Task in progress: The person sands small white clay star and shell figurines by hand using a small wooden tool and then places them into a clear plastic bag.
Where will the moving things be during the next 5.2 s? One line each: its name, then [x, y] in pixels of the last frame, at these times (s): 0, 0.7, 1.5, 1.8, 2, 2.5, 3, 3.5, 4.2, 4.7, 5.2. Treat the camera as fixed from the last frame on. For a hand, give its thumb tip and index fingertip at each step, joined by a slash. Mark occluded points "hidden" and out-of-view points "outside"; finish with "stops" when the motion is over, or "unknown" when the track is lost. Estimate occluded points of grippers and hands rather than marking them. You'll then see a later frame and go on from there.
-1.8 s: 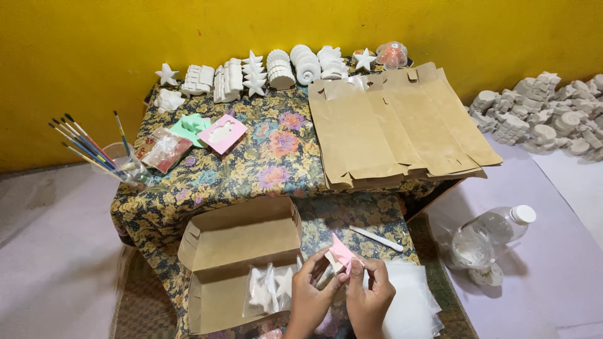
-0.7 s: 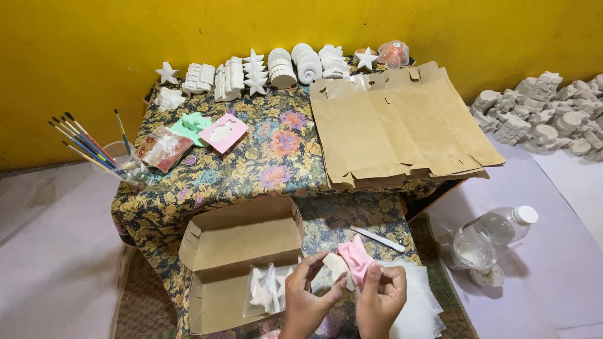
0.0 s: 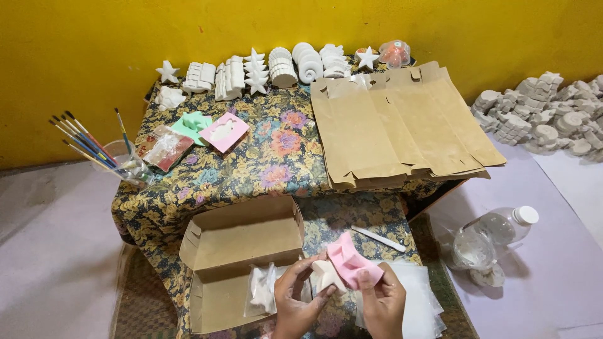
white clay star: [326, 278] [324, 281] [322, 286] [319, 284] [315, 283] [313, 280] [337, 278] [355, 228] [339, 219] stops
pink silicone star mold: [353, 263] [367, 263] [352, 264] [352, 258] [351, 258] [338, 263] [337, 268] [337, 268] [337, 268] [342, 263] [344, 263]
left hand: [337, 290]/[320, 259] [318, 295]/[316, 261] [313, 301]/[314, 266] [310, 300]/[310, 265] [307, 299]/[307, 264] [306, 295]/[304, 262] [336, 295]/[332, 263] [325, 281]/[321, 262] [314, 286]/[317, 275] [334, 264]/[325, 256] [331, 255]/[343, 250]
right hand: [361, 274]/[358, 273] [391, 261]/[382, 248] [363, 262]/[353, 246] [360, 273]/[360, 260] [355, 267]/[361, 246] [333, 266]/[349, 239] [340, 311]/[343, 250] [357, 252]/[350, 227] [337, 259]/[341, 236] [353, 263]/[360, 255] [355, 263]/[366, 233]

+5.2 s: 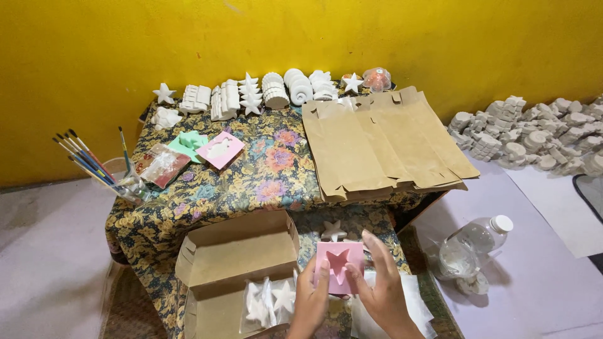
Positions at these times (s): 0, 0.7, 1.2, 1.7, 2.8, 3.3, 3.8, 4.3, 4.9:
white clay star: [333, 231] [333, 231] [333, 231] [333, 231] hidden hidden hidden [310, 224] [322, 238]
pink silicone star mold: [338, 266] [336, 269] [333, 268] [340, 273] hidden [198, 187] stops
dusty reddish sandpaper sheet: [163, 166] [163, 166] [163, 166] [163, 166] [163, 166] [147, 142] [196, 187] [391, 280] [352, 254]
left hand: [326, 262]/[336, 257] [320, 270]/[336, 270] [317, 270]/[333, 271] [328, 280]/[327, 255] unknown
right hand: [348, 268]/[357, 240] [341, 283]/[330, 269] [341, 291]/[331, 284] [357, 287]/[360, 271] [161, 185]/[154, 164] [162, 146]/[144, 139] [206, 181]/[192, 171] [405, 273]/[387, 259] [370, 267]/[372, 263]

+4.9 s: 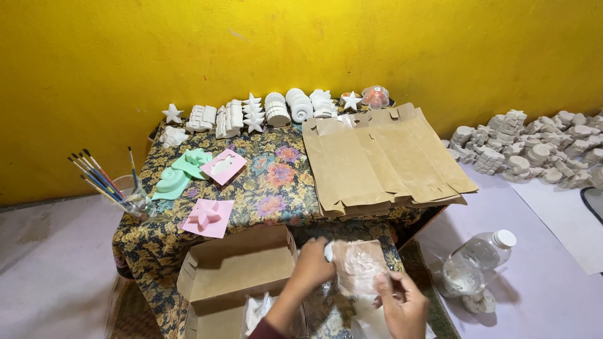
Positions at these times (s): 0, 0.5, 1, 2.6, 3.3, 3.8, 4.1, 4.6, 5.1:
white clay star: [329, 251] [320, 271] [309, 273] [304, 288] [305, 286] [305, 287] [301, 286] [300, 284] [296, 283]
dusty reddish sandpaper sheet: [361, 267] [422, 291] [424, 293] [381, 283] [407, 302] [433, 295] [451, 296] [447, 298] [454, 296]
left hand: [334, 266]/[332, 253] [301, 271]/[316, 271] [290, 271]/[315, 261] [296, 281]/[317, 275] [289, 278]/[312, 270] [283, 278]/[304, 266] [275, 275]/[307, 263] [284, 280]/[303, 261] [274, 280]/[300, 260]
right hand: [379, 282]/[381, 278] [428, 288]/[428, 294] [417, 297]/[419, 295] [413, 295]/[415, 308] [430, 275]/[420, 306] [423, 292]/[418, 270] [424, 301]/[419, 302] [419, 279]/[408, 307] [422, 298]/[412, 308]

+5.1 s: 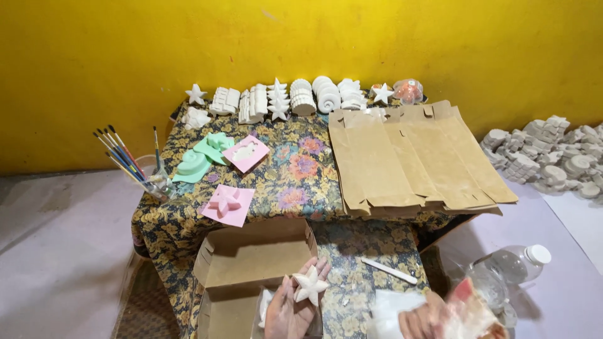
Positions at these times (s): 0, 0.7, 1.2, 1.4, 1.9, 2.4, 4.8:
dusty reddish sandpaper sheet: [470, 314] [430, 316] [399, 311] [383, 274] [365, 283] [393, 321] [376, 310]
left hand: [288, 279]/[314, 262] [283, 274]/[311, 257] [292, 278]/[309, 260] [304, 282]/[307, 265] [292, 280]/[302, 261] [288, 279]/[304, 260] [284, 285]/[300, 264]
right hand: [438, 312]/[426, 322] [423, 304]/[421, 320] [419, 312]/[419, 299] [401, 294]/[405, 309] [394, 293]/[392, 289] [425, 326]/[402, 322] [399, 315]/[390, 315]

